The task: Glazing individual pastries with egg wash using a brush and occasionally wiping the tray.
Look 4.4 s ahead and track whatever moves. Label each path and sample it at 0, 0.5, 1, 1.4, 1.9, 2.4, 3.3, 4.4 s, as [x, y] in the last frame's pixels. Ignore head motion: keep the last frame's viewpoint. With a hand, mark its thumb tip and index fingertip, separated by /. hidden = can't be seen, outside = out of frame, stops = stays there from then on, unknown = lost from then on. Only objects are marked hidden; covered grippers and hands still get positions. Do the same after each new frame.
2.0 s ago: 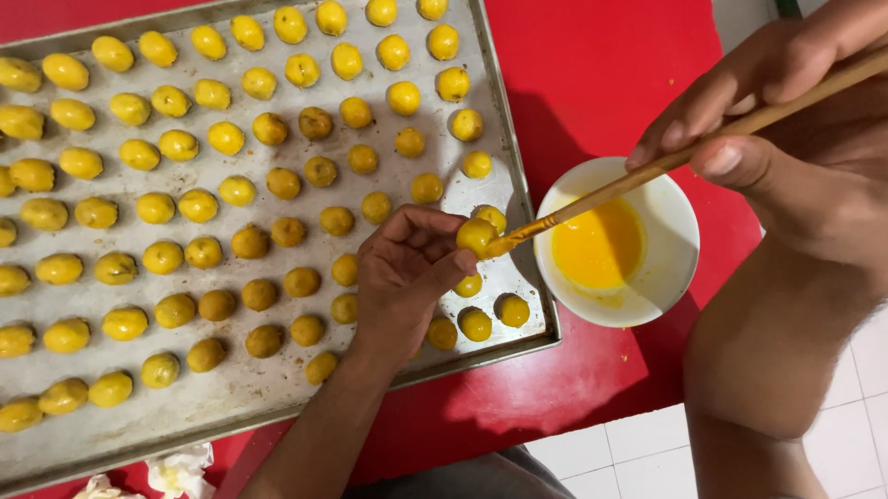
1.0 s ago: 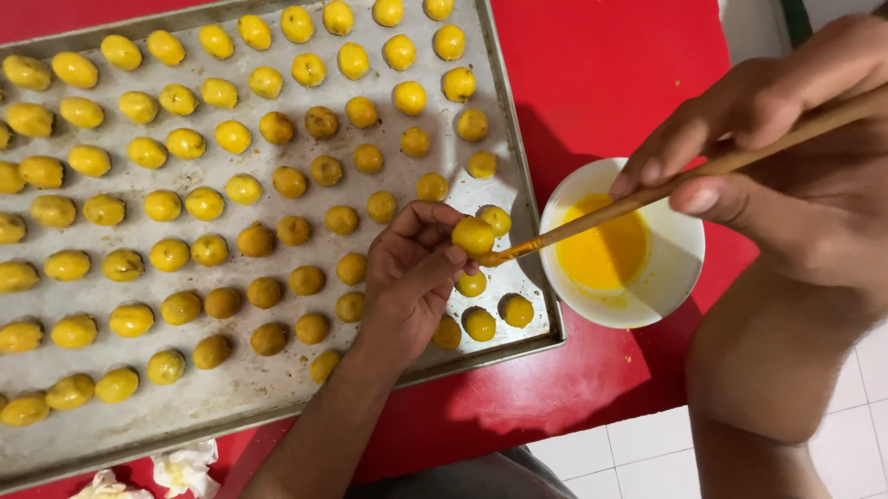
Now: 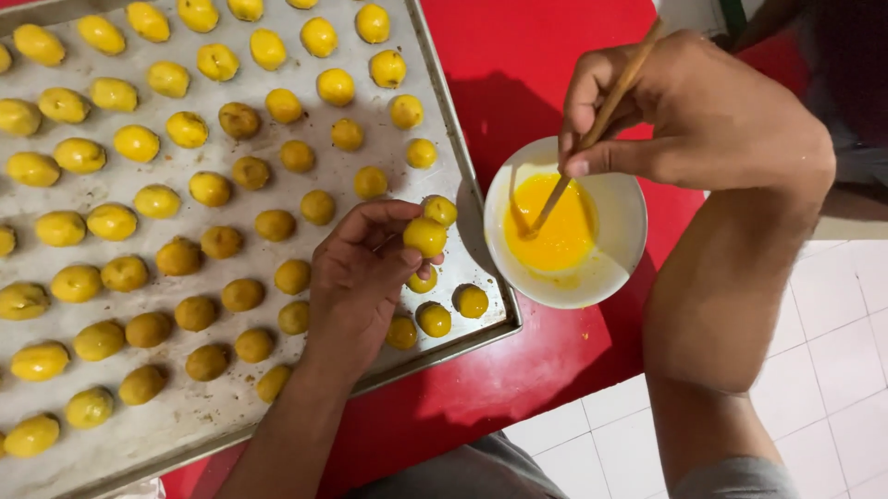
wooden-handled brush: [594, 132] [589, 126] [667, 99] [580, 92] [587, 96] [588, 109] [615, 109] [620, 121]
left hand: [417, 254]/[413, 217] [417, 246]/[415, 206] [422, 247]/[421, 213] [436, 259]/[427, 218] [435, 262]/[416, 222] [415, 250]/[402, 219] [405, 250]/[396, 225] [420, 263]/[415, 229]
right hand: [571, 179]/[584, 154] [561, 169]/[584, 143] [678, 97]/[709, 47] [589, 72]/[629, 9] [584, 95]/[633, 31] [553, 140]/[603, 75] [597, 122]/[657, 48] [617, 123]/[681, 51]

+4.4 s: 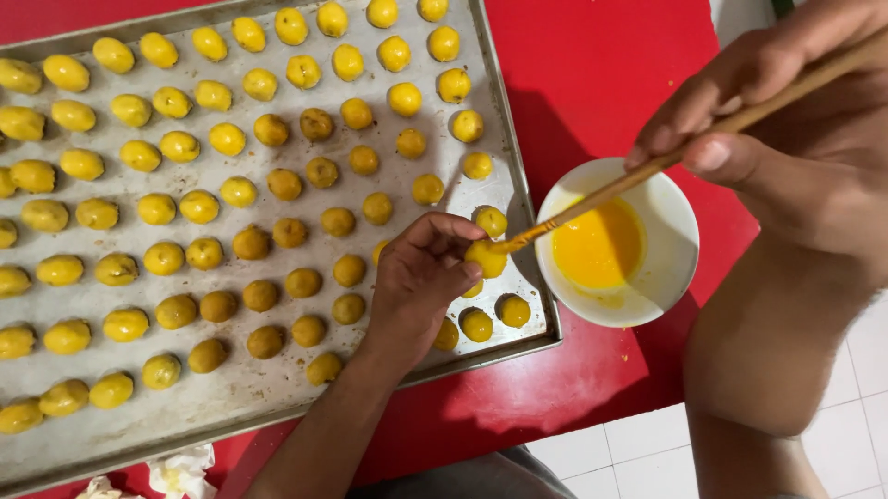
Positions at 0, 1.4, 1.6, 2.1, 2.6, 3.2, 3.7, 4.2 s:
wooden-handled brush: [694, 147] [700, 178] [701, 166] [706, 168] [699, 185] [700, 170] [687, 198] [685, 177]
left hand: [479, 267]/[477, 235] [479, 272]/[464, 232] [478, 274]/[467, 231] [490, 278]/[480, 235] [477, 275]/[469, 232] [477, 277]/[472, 238] [477, 267]/[459, 236] [493, 278]/[475, 245]
right hand: [690, 149]/[761, 86] [661, 208]/[715, 151] [648, 203]/[712, 144] [723, 172]/[799, 119] [708, 191]/[784, 141] [720, 171]/[798, 121] [661, 220]/[728, 160] [687, 177]/[768, 154]

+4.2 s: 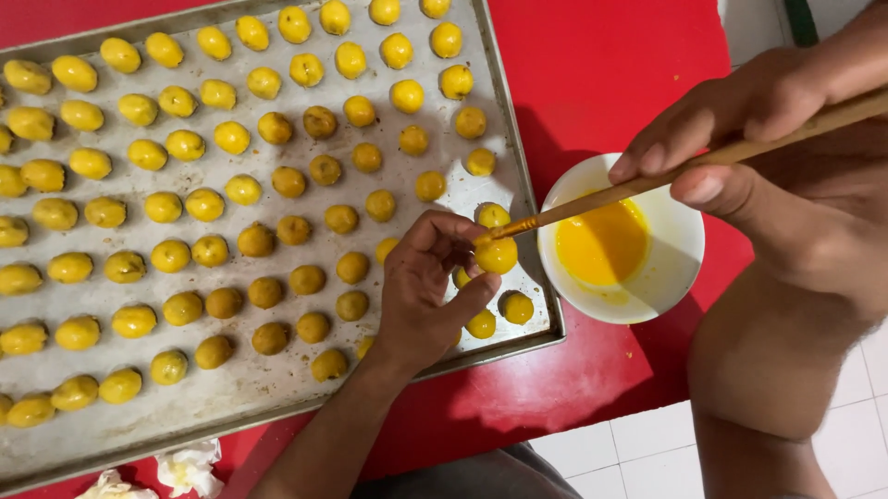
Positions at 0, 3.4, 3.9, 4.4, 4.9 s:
wooden-handled brush: [687, 168] hidden hidden [730, 227] [742, 351]
round yellow pastry: [495, 254] [507, 271] stops
white tissue: [189, 469] outside outside outside [185, 474]
left hand: [495, 273]/[477, 239] [163, 491]/[150, 493] outside outside outside/[178, 489]

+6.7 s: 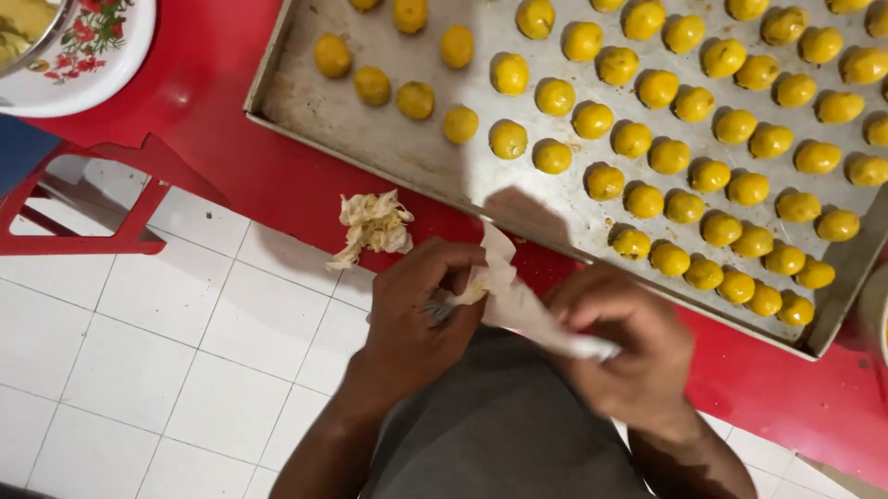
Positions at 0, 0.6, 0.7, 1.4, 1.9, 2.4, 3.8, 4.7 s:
white tissue: [516, 302] [506, 331] [508, 327] [633, 298] [593, 328] [560, 291] [606, 311] [610, 318]
left hand: [478, 295]/[488, 270] [519, 311]/[525, 319] [515, 310]/[529, 310] [545, 331]/[561, 298] [560, 332]/[552, 320] [421, 239]/[386, 197] [559, 366]/[539, 295] [556, 300]/[532, 293]
right hand: [553, 330]/[565, 325] [505, 323]/[503, 288] [514, 320]/[500, 282] [598, 275]/[584, 289] [552, 342]/[594, 296] [567, 308]/[577, 295] [600, 324]/[624, 333] [655, 312]/[679, 300]

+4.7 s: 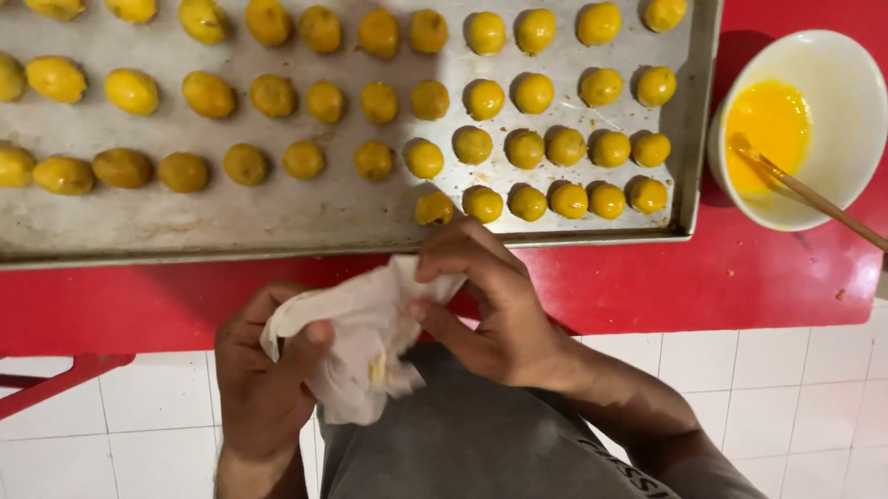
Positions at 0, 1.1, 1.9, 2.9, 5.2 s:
white tissue: [358, 333] [325, 317] [253, 288] [249, 295] [249, 295]
left hand: [323, 327]/[317, 320] [271, 315]/[247, 326] [259, 292]/[261, 284] [280, 287]/[270, 277] [641, 158]/[638, 123]
right hand: [413, 303]/[424, 283] [390, 312]/[402, 305] [381, 241]/[332, 255] [332, 256]/[341, 272] unknown

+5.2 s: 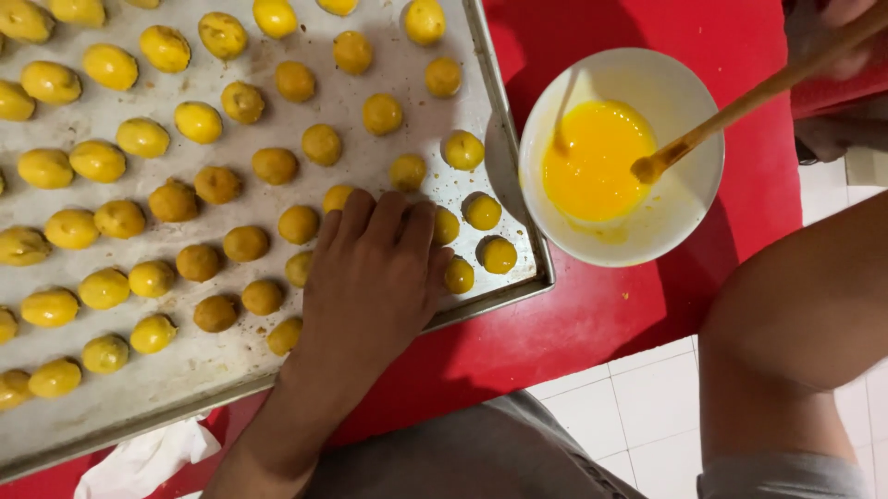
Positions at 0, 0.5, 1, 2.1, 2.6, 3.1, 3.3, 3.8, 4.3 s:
wooden-handled brush: hidden hidden [710, 87] [688, 57] [706, 46] [664, 48] [651, 48] [642, 42] [697, 55]
round yellow pastry: [441, 225] [441, 225] [443, 244] [426, 241] [441, 245] [435, 242] stops
left hand: [440, 252]/[423, 222] [442, 247]/[422, 227] [448, 262]/[426, 226] [430, 274]/[417, 213] [432, 271]/[425, 213] [426, 266]/[416, 218] stops

